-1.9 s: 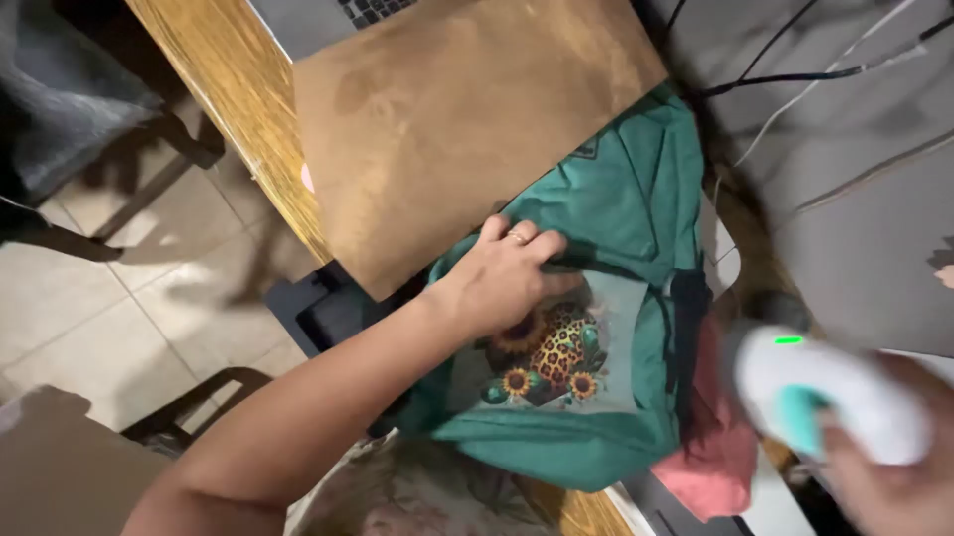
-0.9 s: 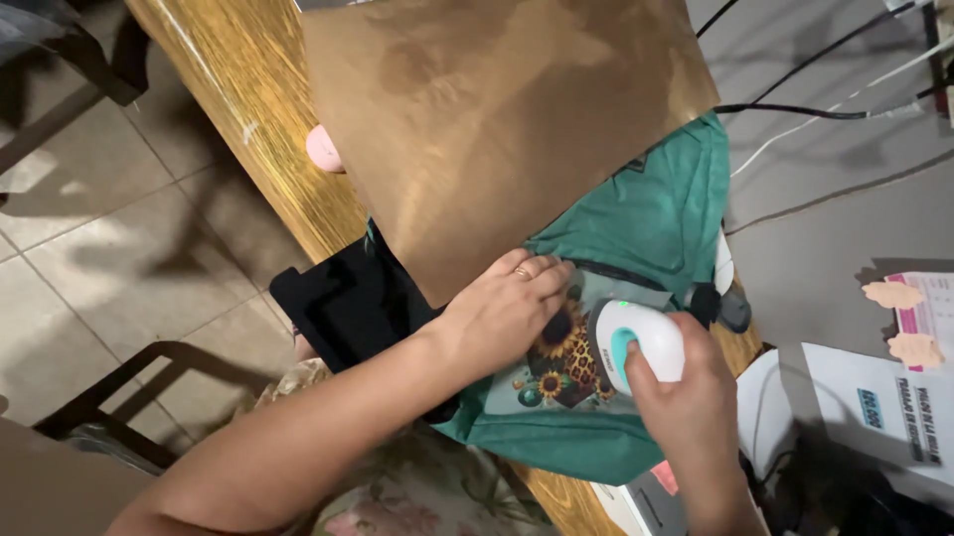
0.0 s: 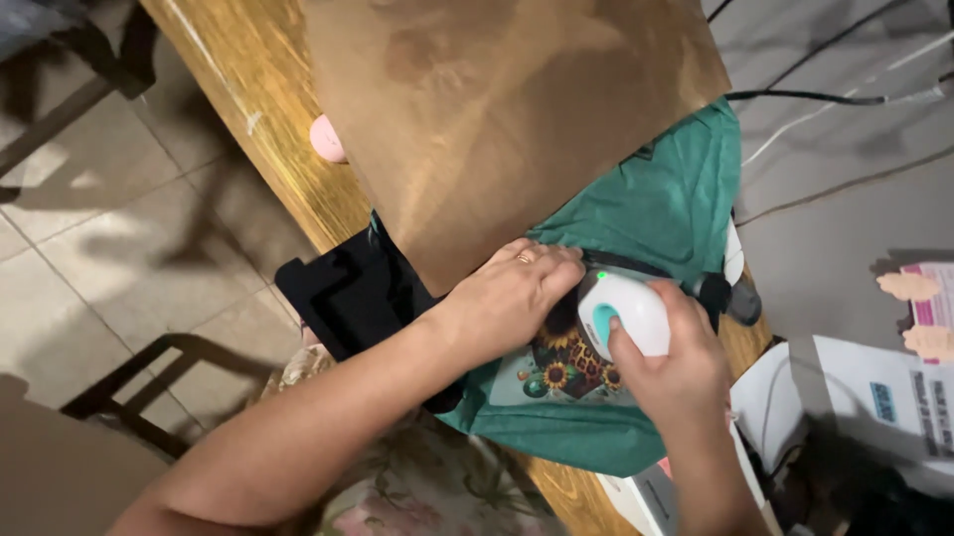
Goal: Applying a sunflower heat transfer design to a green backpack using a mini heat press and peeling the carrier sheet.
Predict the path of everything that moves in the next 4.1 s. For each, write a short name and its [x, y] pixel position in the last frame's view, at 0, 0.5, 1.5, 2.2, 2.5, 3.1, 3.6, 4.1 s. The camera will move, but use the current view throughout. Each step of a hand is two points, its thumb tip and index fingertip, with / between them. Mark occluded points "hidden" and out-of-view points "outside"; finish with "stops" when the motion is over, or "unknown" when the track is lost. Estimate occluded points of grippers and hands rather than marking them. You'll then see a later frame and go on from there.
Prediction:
white and teal mini heat press: [622, 316] [615, 313] [606, 312] [645, 325] [637, 325] [621, 348] [620, 376] [610, 405]
green backpack: [623, 253] [623, 253] [623, 253] [623, 253] [623, 253] [599, 250] [600, 242] [596, 243]
left hand: [558, 290]/[579, 275] [557, 280]/[579, 269] [556, 275]/[571, 274] [550, 275]/[562, 273] [593, 468]/[600, 405] [588, 460]/[620, 415] [597, 470]/[611, 431] [589, 478]/[603, 450]
right hand: [615, 319]/[651, 285] [613, 317]/[646, 284] [600, 314]/[627, 274] [648, 334]/[681, 299] [640, 342]/[660, 303] [629, 372]/[638, 321] [635, 392]/[629, 350] [629, 423]/[616, 382]

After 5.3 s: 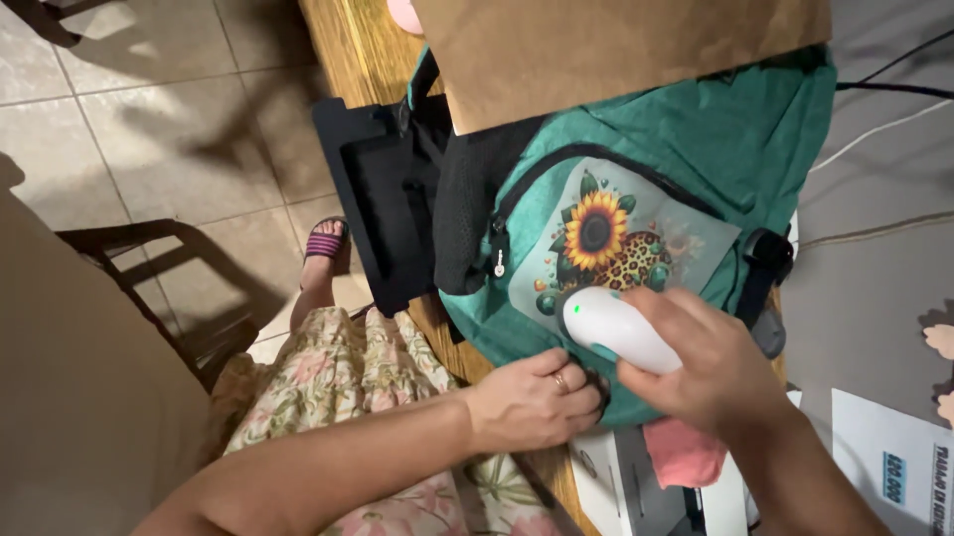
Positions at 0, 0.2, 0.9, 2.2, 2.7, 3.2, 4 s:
white and teal mini heat press: [614, 328] [612, 326] [661, 270] [671, 273] [648, 307] [644, 311] [672, 284]
green backpack: [653, 173] [652, 171] [650, 165] [657, 168] [660, 164] [672, 165] [714, 106]
left hand: [593, 410]/[591, 407] [596, 408]/[584, 412] [594, 405]/[605, 391] [594, 406]/[605, 390] [594, 404]/[591, 403] [596, 405]/[589, 406] [503, 311]/[522, 314]
right hand: [632, 351]/[628, 298] [631, 349]/[626, 297] [673, 290]/[684, 240] [681, 294]/[693, 247] [656, 332]/[669, 277] [654, 332]/[667, 282] [673, 299]/[716, 261]

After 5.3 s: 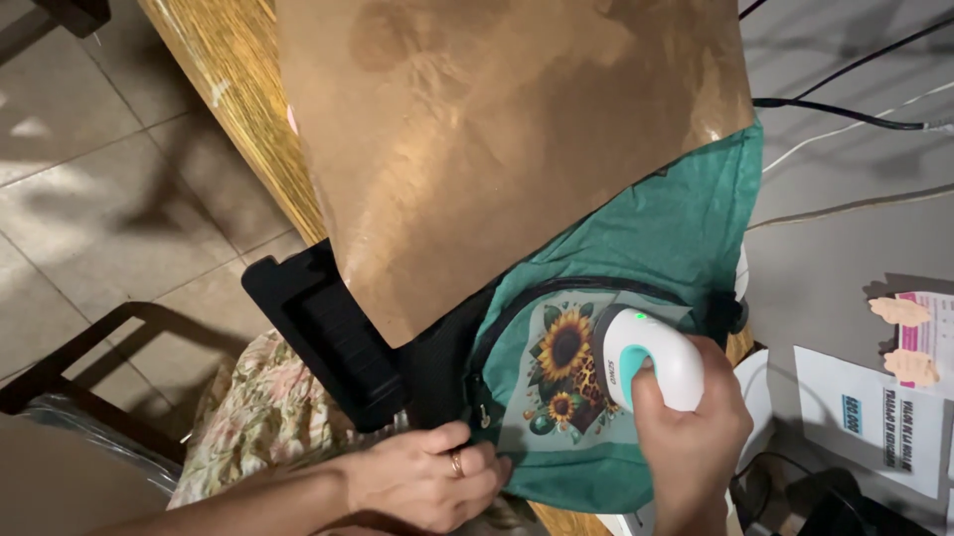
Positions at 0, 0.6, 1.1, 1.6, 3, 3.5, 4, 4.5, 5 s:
white and teal mini heat press: [645, 357] [644, 357] [646, 357] [632, 374] [602, 344] [590, 346] [589, 345] [584, 345] [581, 350]
left hand: [490, 491]/[504, 474] [489, 489]/[503, 473] [488, 489]/[501, 477] [465, 437]/[486, 446] [481, 423]/[481, 431] [476, 420]/[477, 434] [474, 421]/[474, 436] [473, 423]/[476, 434] [476, 426]/[492, 417]
right hand: [651, 365]/[685, 341] [648, 365]/[682, 343] [647, 366]/[683, 342] [636, 386]/[675, 353] [609, 359]/[642, 320] [601, 369]/[623, 322] [597, 363]/[626, 320] [591, 360]/[625, 320] [587, 364]/[618, 326]

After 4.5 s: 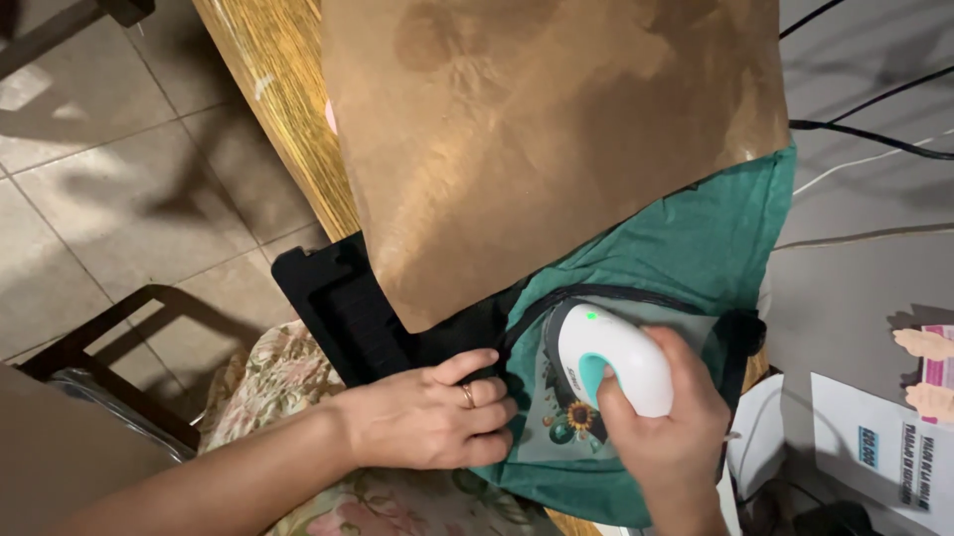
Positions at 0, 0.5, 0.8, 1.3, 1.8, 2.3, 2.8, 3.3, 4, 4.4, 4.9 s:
white and teal mini heat press: [608, 356] [605, 361] [603, 365] [597, 377] [596, 377] [617, 356] [622, 363] [594, 404] [624, 397] [632, 368] [631, 381]
green backpack: [635, 290] [633, 291] [632, 292] [631, 293] [631, 292] [628, 291] [633, 295] [632, 299] [651, 291] [660, 278] [674, 289]
left hand: [495, 425]/[496, 437] [497, 428]/[512, 421] [501, 423]/[508, 421] [496, 447]/[498, 427] [484, 455]/[499, 425] [493, 447]/[496, 426] [496, 446]/[500, 421] [498, 440]/[495, 427] [538, 422]/[525, 435] [531, 412]/[556, 387] [543, 420]/[545, 414]
right hand: [614, 371]/[651, 333] [610, 375]/[644, 339] [609, 380]/[644, 344] [606, 394]/[636, 355] [606, 399]/[634, 357] [627, 374]/[655, 338] [627, 382]/[660, 345] [609, 424]/[628, 383] [637, 422]/[652, 375] [644, 394]/[656, 348] [650, 405]/[650, 355]

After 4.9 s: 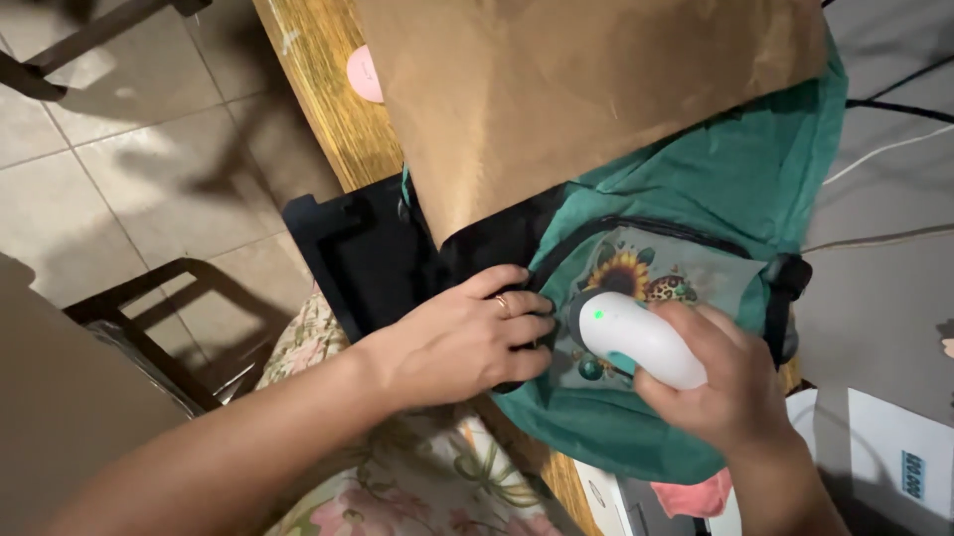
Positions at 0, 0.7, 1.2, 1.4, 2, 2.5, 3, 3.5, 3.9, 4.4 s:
white and teal mini heat press: [635, 338] [624, 351] [613, 371] [608, 373] [607, 375] [615, 343] [616, 339] [680, 362] [947, 388] [788, 326]
green backpack: [678, 226] [669, 219] [669, 226] [668, 227] [669, 225] [666, 226] [667, 226] [671, 229] [694, 229] [700, 234]
left hand: [537, 359]/[539, 357] [543, 443]/[557, 427] [532, 436]/[557, 420] [532, 439]/[553, 423] [529, 439]/[549, 426] [529, 439]/[549, 427] [528, 443]/[548, 428] [536, 445]/[560, 428] [530, 436]/[580, 411] [548, 412]/[574, 394]
right hand: [655, 365]/[655, 309] [652, 377]/[640, 333] [632, 400]/[621, 361] [626, 405]/[614, 367] [620, 405]/[606, 373] [629, 371]/[635, 328] [630, 371]/[636, 321] [709, 412]/[721, 365] outside [807, 346]/[830, 314]

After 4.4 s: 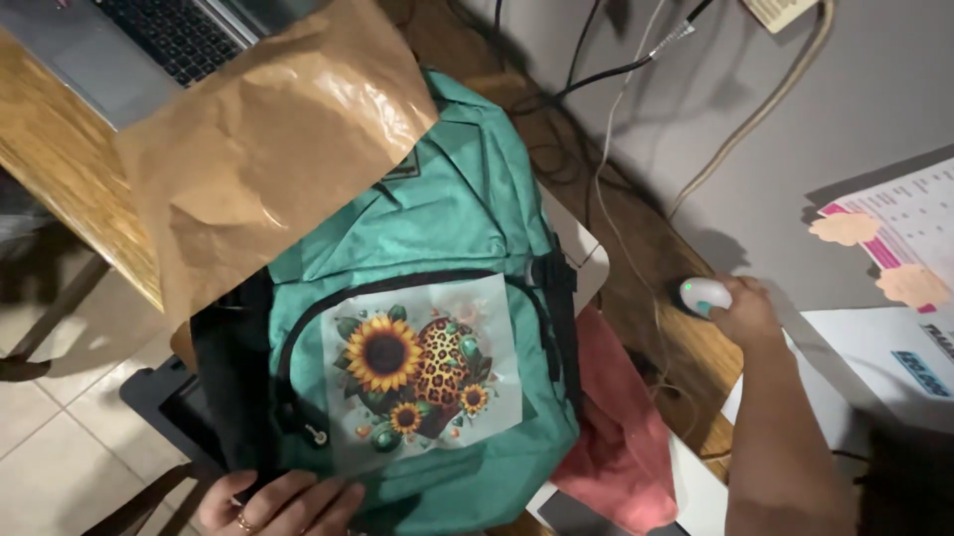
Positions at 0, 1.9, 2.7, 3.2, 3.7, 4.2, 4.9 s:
sunflower transfer carrier sheet: [422, 371] [422, 371] [422, 371] [422, 371] [412, 392] [404, 395] [428, 384]
pink cloth: [619, 439] [484, 329] [475, 335] [499, 349] [508, 421] [527, 437] [539, 427]
left hand: [331, 510]/[350, 482] [418, 285]/[438, 286] [429, 274]/[442, 288] [409, 289]/[433, 287] [461, 296]/[458, 303] [450, 319]/[445, 326] [414, 366]/[405, 375]
right hand: [714, 309]/[718, 271] [429, 361]/[421, 330] [439, 357]/[418, 324] [468, 362]/[455, 335] [505, 371]/[508, 349] [529, 387]/[529, 366] [534, 384]/[536, 366]

